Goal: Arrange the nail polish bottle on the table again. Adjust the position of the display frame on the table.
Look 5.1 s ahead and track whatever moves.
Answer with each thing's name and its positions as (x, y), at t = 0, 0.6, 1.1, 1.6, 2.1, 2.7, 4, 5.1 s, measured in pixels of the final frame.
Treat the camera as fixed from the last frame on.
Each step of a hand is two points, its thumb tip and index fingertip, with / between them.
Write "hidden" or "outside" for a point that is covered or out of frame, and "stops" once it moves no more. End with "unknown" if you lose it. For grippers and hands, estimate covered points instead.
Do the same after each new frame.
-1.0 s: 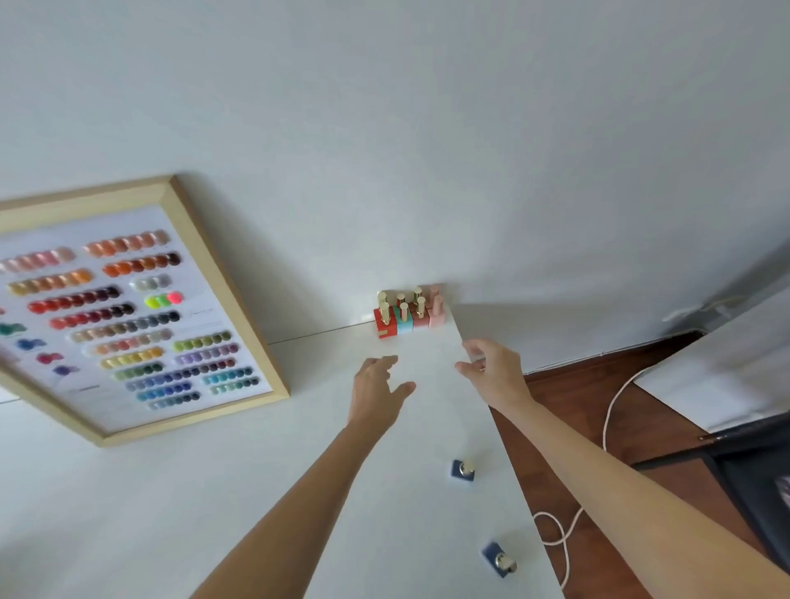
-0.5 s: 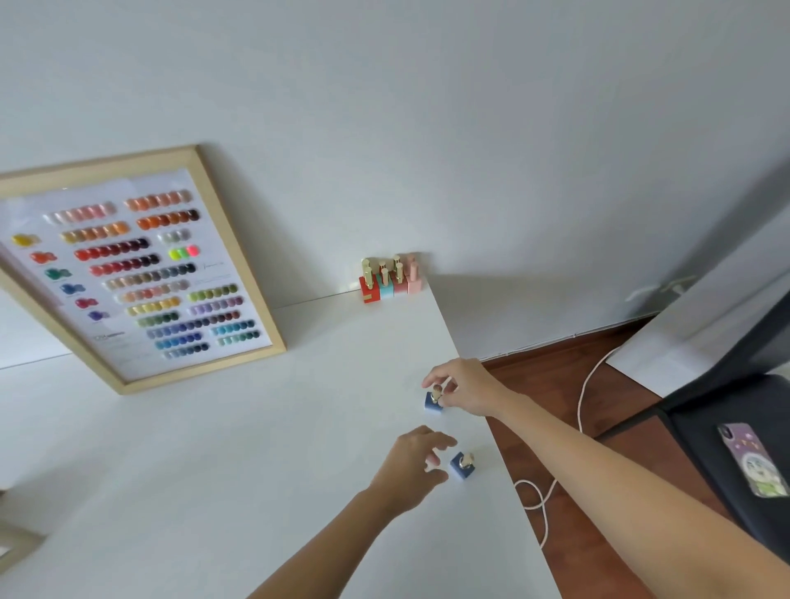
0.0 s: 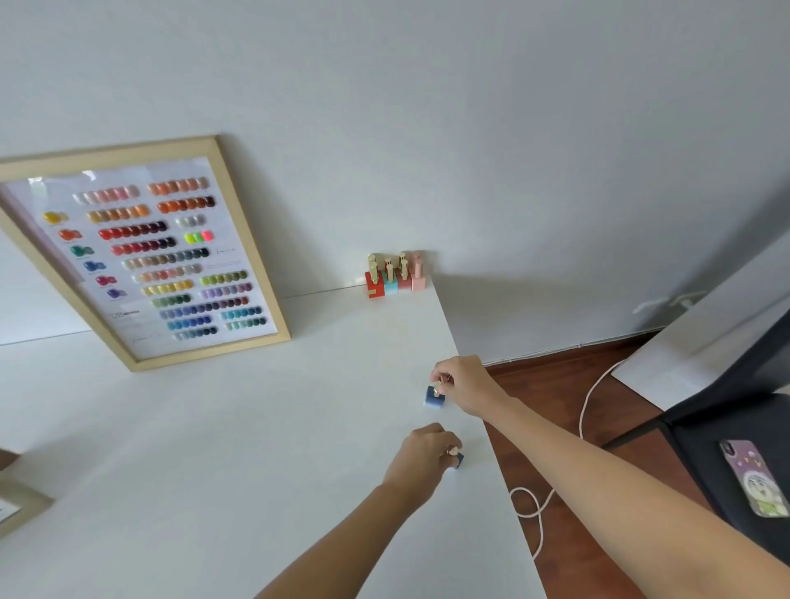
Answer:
blue nail polish bottle: (436, 394) (402, 344) (365, 305) (359, 303) (363, 300) (363, 292) hidden hidden
blue nail polish bottle: (454, 458) (365, 351) (351, 297) (354, 294) (355, 295) (359, 282) hidden hidden
small display frame with nude nail swatches: (17, 506) (17, 506) (17, 506) (17, 506) (17, 506) (17, 506) (17, 506) outside
left hand: (453, 452)/(459, 444) (362, 345)/(360, 338) (346, 288)/(346, 284) (340, 295)/(349, 280) (362, 305)/(349, 291) (352, 301)/(357, 302) (195, 368)/(166, 343) outside
right hand: (445, 381)/(436, 381) (412, 334)/(406, 328) (373, 294)/(366, 289) (362, 289)/(354, 285) (422, 293)/(425, 276) (423, 280)/(420, 284) (307, 327)/(305, 308) outside

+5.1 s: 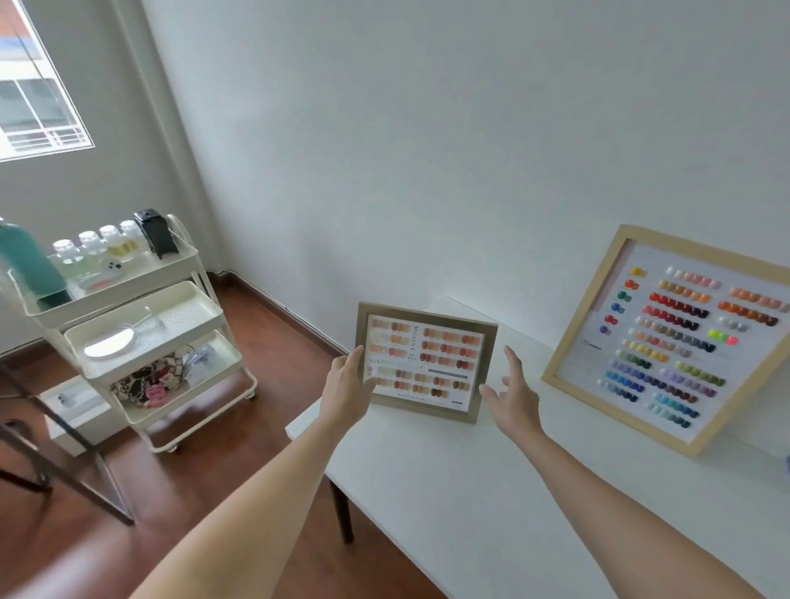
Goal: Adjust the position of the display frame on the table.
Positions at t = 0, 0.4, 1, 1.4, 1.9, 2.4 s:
small display frame with nude nail swatches: (422, 362) (422, 353) (429, 338) (464, 300) (486, 286) (492, 281)
left hand: (373, 377)/(361, 344) (370, 348)/(369, 308) (370, 333)/(380, 295) (413, 288)/(427, 255) (437, 279)/(453, 249) (444, 272)/(459, 245)
right hand: (483, 385)/(508, 348) (470, 364)/(493, 324) (484, 367)/(498, 318) (516, 337)/(534, 290) (532, 320)/(549, 276) (534, 318)/(552, 278)

